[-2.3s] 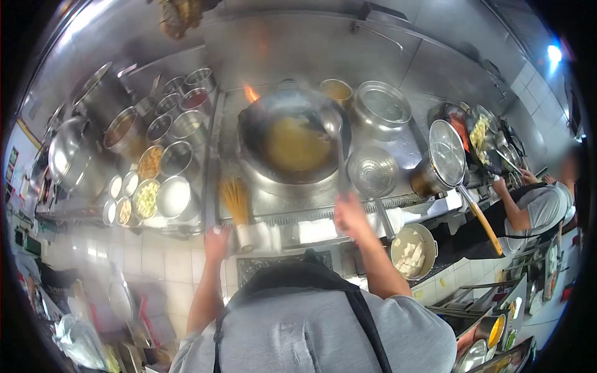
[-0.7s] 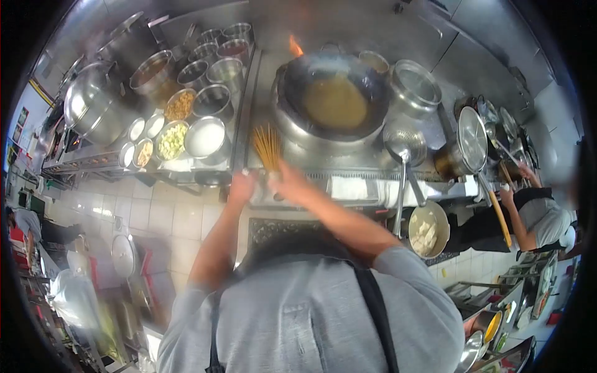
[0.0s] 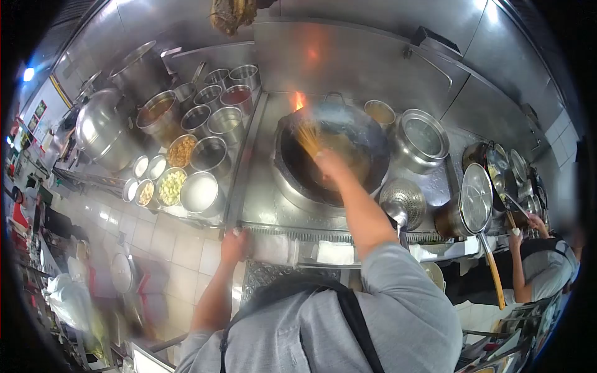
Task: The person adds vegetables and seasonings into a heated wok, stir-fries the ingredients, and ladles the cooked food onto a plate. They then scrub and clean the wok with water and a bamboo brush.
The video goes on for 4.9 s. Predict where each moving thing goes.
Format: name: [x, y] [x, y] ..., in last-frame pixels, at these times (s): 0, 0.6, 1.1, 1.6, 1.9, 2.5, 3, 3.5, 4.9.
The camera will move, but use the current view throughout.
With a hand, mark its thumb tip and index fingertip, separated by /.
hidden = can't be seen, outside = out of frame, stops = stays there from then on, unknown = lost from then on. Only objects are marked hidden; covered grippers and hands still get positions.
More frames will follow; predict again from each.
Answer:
bamboo wok brush: [311, 145] [334, 173] [340, 159] [321, 138] [328, 184] [388, 157] [376, 152] [336, 157] [336, 144]
right hand: [317, 161]/[321, 162] [349, 187]/[353, 180] [351, 171]/[355, 168] [329, 154]/[330, 153] [353, 195]/[352, 192] [398, 172]/[400, 171] [400, 166]/[399, 165] [352, 166]/[354, 167] [343, 153]/[347, 149]

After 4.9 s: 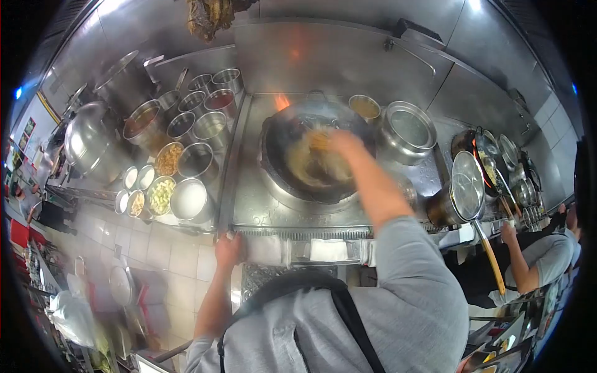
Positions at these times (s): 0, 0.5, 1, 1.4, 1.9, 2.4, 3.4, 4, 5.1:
bamboo wok brush: [322, 142] [335, 138] [299, 134] [371, 164] [408, 166] [410, 166] [416, 173] [279, 206] [251, 220]
long-handled metal ladle: [389, 230] [389, 230] [389, 230] [389, 230] [389, 230] [389, 230] [389, 230] [389, 230] [418, 196]
small white cloth: [229, 236] [231, 236] [231, 235] [304, 219] [322, 211] [294, 221] [283, 230] [239, 234] [224, 238]
left hand: [240, 234]/[229, 232] [240, 235]/[229, 233] [240, 235]/[229, 235] [295, 203]/[304, 204] [317, 199]/[320, 197] [294, 205]/[296, 207] [284, 215]/[292, 215] [254, 227]/[246, 230] [234, 233]/[233, 234]
right hand: [329, 150]/[333, 146] [344, 141]/[350, 140] [308, 145]/[310, 145] [394, 185]/[391, 170] [424, 189]/[422, 178] [428, 202]/[427, 188] [430, 212]/[431, 197] [306, 217]/[301, 207] [400, 226]/[398, 233]

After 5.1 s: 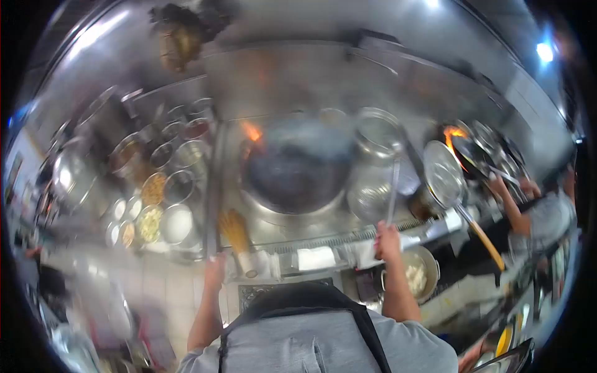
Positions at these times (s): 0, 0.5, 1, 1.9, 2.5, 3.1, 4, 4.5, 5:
bamboo wok brush: [237, 241] [237, 241] [237, 241] [237, 241] [237, 241] [237, 241] [276, 187] [292, 172] [284, 188]
long-handled metal ladle: [393, 191] [388, 144] [366, 161] [388, 113] [391, 146] [368, 240] [364, 249] stops
small white cloth: [214, 258] [287, 222] [290, 215] [221, 286] [222, 253] stops
left hand: [222, 252]/[222, 254] [276, 207]/[284, 210] [285, 202]/[287, 209] [210, 278]/[215, 275] [233, 251]/[218, 254] stops
right hand: [381, 223]/[381, 231] [399, 149]/[402, 151] [400, 174]/[389, 178] [392, 131]/[395, 134] [408, 157]/[409, 159] [356, 279]/[364, 274] [301, 200]/[302, 186] [308, 180]/[308, 171] [305, 189]/[304, 182]

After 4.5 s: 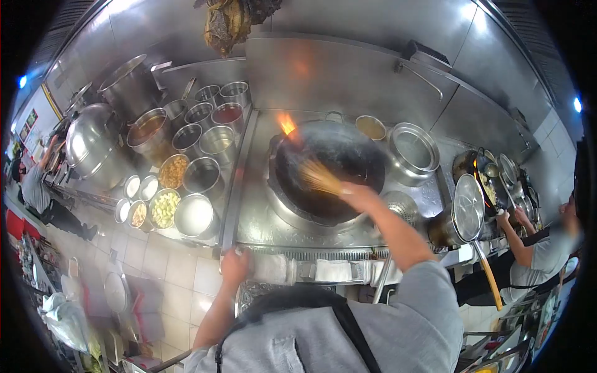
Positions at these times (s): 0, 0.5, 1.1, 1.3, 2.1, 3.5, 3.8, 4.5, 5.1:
black wok: [329, 171] [329, 171] [329, 171] [329, 171] [329, 171] [329, 172] [322, 180] [352, 183] [336, 181]
bamboo wok brush: [326, 180] [315, 197] [344, 204] [269, 213] [377, 252] [319, 196] [386, 177] [385, 197] [388, 285]
small white cloth: [239, 251] [238, 251] [236, 248] [236, 249] [236, 250] [283, 209] [268, 199] [292, 216] [319, 215]
left hand: [248, 250]/[235, 248] [248, 249]/[236, 251] [244, 246]/[233, 248] [244, 247]/[232, 249] [244, 249]/[233, 247] [295, 215]/[296, 212] [280, 209]/[278, 196] [302, 223]/[289, 204] [317, 223]/[324, 216]
right hand: [341, 192]/[342, 182] [339, 203]/[337, 194] [353, 221]/[354, 206] [301, 234]/[298, 217] [386, 274]/[392, 262] [343, 218]/[341, 214] [402, 193]/[401, 187] [387, 225]/[392, 214] [370, 323]/[387, 304]

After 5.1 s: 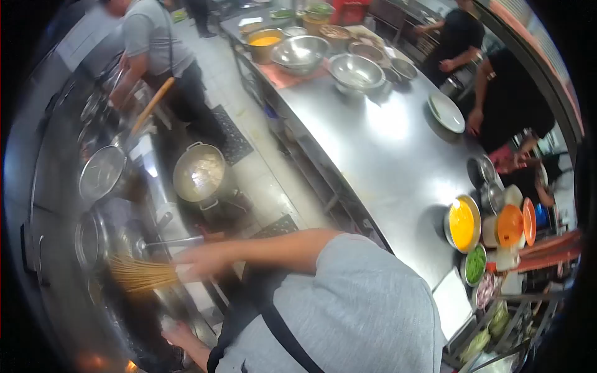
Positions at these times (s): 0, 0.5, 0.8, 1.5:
bamboo wok brush: [152, 274] outside [222, 372] hidden
small white cloth: [169, 325] [211, 355] [237, 369] hidden
left hand: [176, 323]/[167, 319] [214, 366]/[215, 361] [233, 367]/[234, 366] [195, 328]/[175, 329]
right hand: [184, 279]/[168, 262] [221, 361]/[199, 356] [244, 361]/[231, 362] [335, 264]/[338, 263]

